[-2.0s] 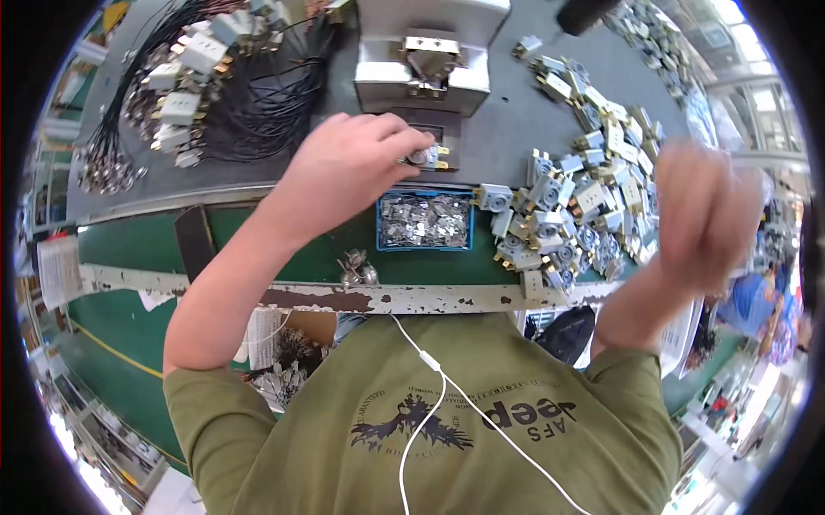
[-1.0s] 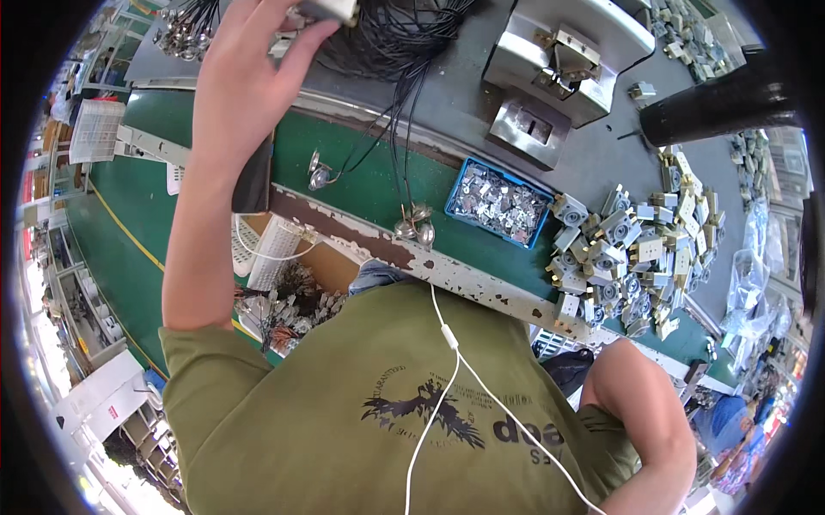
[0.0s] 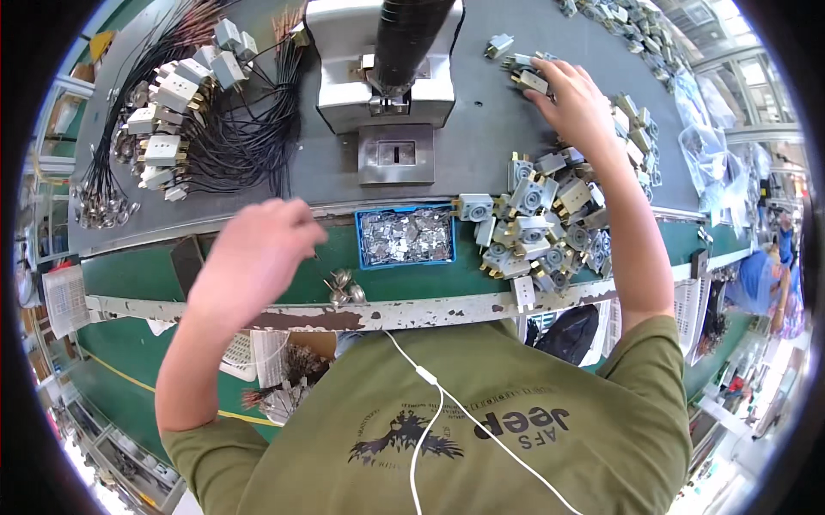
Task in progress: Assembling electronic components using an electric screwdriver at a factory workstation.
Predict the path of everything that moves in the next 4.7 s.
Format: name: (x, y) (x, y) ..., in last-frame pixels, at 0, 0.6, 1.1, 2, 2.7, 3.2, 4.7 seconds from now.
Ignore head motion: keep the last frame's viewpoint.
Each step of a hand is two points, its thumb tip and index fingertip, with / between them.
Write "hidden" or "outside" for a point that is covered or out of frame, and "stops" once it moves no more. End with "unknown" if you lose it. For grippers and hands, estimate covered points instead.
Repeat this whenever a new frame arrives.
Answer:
grey thermostat housing with brass terminals: (535, 82) (528, 114) (415, 159) (400, 150) stops
round metal bellows with black lead: hidden (423, 244) (432, 251) (460, 218) (451, 173) (444, 158) (442, 172)
left hand: (301, 247)/(307, 239) (352, 234)/(379, 222) (356, 239)/(386, 227) (375, 215)/(388, 200) (368, 191)/(381, 172) (368, 189)/(367, 176) (355, 222)/(361, 212)
right hand: (537, 93)/(537, 64) (522, 141)/(536, 64) (433, 175)/(416, 144) (433, 239)/(425, 220) (445, 184)/(425, 156) (439, 166)/(418, 132) (414, 198)/(408, 194)

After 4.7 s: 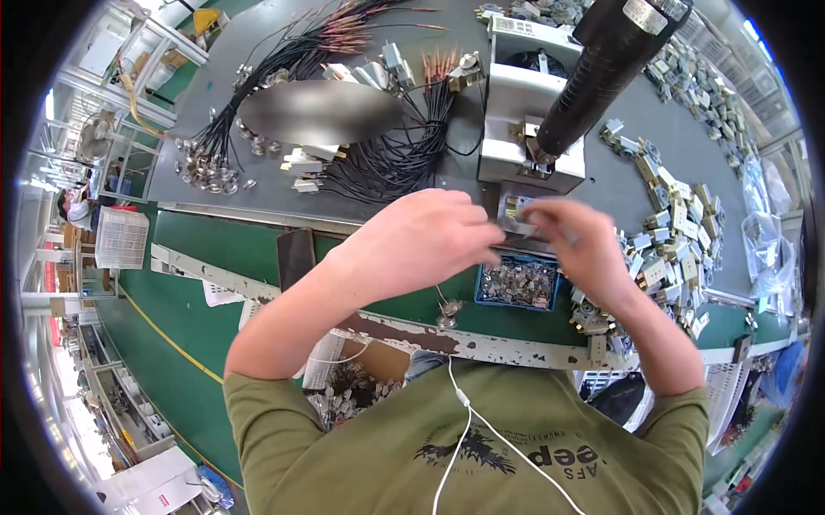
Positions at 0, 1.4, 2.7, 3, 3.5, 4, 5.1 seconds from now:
black electric screwdriver: (611, 59) (611, 59) (602, 95) (604, 89) (598, 94) (635, 141) (622, 143)
round metal bellows with black lead: (557, 229) (530, 253) (526, 203) stops
left hand: (480, 256)/(486, 249) (500, 261)/(514, 236) (512, 213)/(522, 193) (504, 212)/(524, 191) (508, 212)/(524, 191) stops
right hand: (530, 246)/(523, 241) (554, 239)/(548, 202) (590, 31)/(616, 10) (572, 19)/(607, 20) (551, 33)/(602, 14) (589, 73)/(600, 57) (557, 108)/(601, 78)

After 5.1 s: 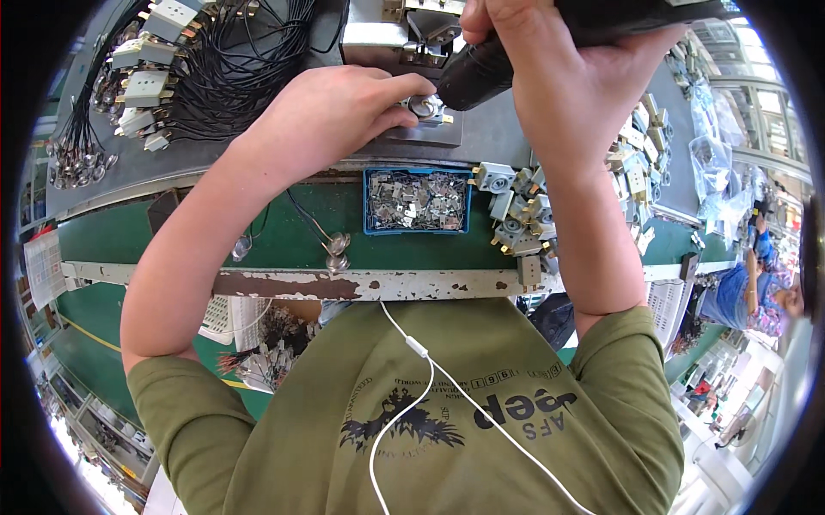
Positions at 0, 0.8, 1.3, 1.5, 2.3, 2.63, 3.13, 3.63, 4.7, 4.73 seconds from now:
black electric screwdriver: (561, 28) outside outside outside outside outside outside outside outside outside
grey thermostat housing with brass terminals: (428, 111) (428, 111) (428, 111) (428, 111) (428, 111) (428, 111) (428, 111) (428, 111) (430, 129) (432, 129)
round metal bellows with black lead: (424, 107) (424, 104) (424, 103) (424, 103) (424, 103) (424, 103) (424, 103) (424, 103) (423, 128) (424, 127)
left hand: (410, 118)/(418, 91) (391, 211)/(402, 205) (402, 209)/(417, 195) (411, 206)/(426, 193) (396, 118)/(383, 110) (392, 122)/(388, 109) (379, 126)/(385, 115) (390, 124)/(389, 109) (408, 152)/(426, 122) (409, 153)/(428, 122)

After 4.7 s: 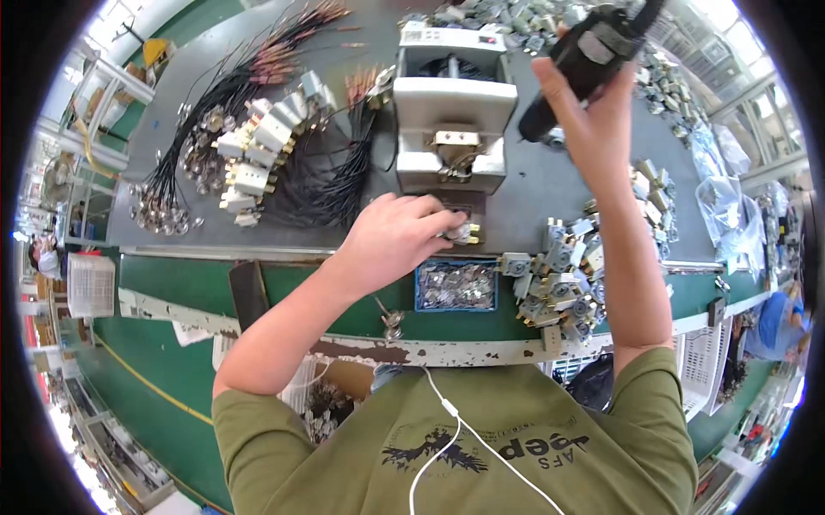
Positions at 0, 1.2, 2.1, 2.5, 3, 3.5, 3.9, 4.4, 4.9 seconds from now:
black electric screwdriver: (583, 67) (518, 119) stops
grey thermostat housing with brass terminals: hidden (571, 191) (449, 217) (446, 210) (455, 213) stops
round metal bellows with black lead: hidden hidden (473, 295) (470, 290) (501, 293) (511, 240) (486, 241) (492, 261) (479, 250)
left hand: (446, 249)/(459, 224) (345, 293)/(350, 286) (400, 279)/(419, 270) (404, 275)/(417, 265) (384, 220)/(381, 207) (427, 245)/(434, 235) (413, 242)/(419, 230) (409, 256)/(423, 245) (410, 259)/(423, 248)
right hand: (538, 72)/(578, 37) (579, 201)/(577, 174) (475, 230)/(476, 215) (459, 224)/(445, 205) (486, 291)/(467, 288) (498, 259)/(495, 229) (491, 233)/(465, 220) (484, 261)/(460, 237) (476, 264)/(469, 253)

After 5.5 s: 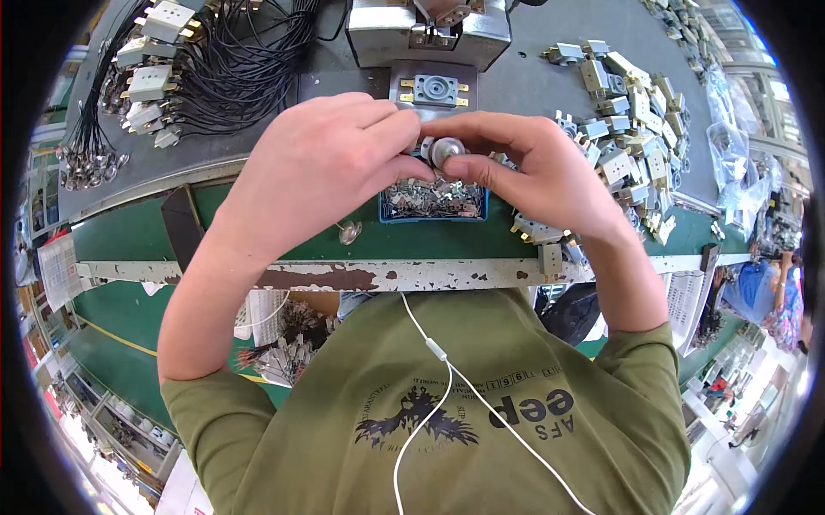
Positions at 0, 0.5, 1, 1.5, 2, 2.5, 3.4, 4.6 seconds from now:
black electric screwdriver: (531, 3) (531, 3) (531, 3) outside outside outside outside (585, 0)
round metal bellows with black lead: (445, 153) (446, 174) (435, 94) stops
left hand: (415, 173)/(391, 151) (413, 186)/(452, 146) (415, 107)/(434, 80) (423, 110)/(427, 77) (427, 111)/(426, 81) (426, 111)/(429, 79) (427, 113)/(430, 80) (425, 107)/(422, 78)
right hand: (455, 166)/(430, 129) (505, 118)/(483, 70) unknown

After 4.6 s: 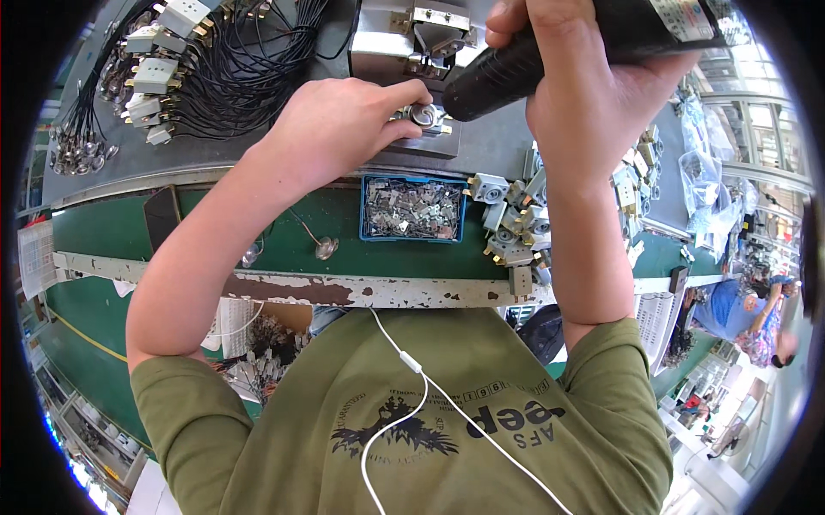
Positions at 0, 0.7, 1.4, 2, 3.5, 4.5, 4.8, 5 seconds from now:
black electric screwdriver: (574, 39) (535, 50) (631, 73) outside (451, 23) (421, 53) (406, 1) (531, 32)
left hand: (412, 130)/(412, 102) (413, 129)/(420, 100) (408, 219)/(408, 217) (404, 218)/(407, 210) (383, 132)/(387, 118) (400, 132)/(377, 109) (400, 126)/(380, 103) (395, 139)/(397, 102)

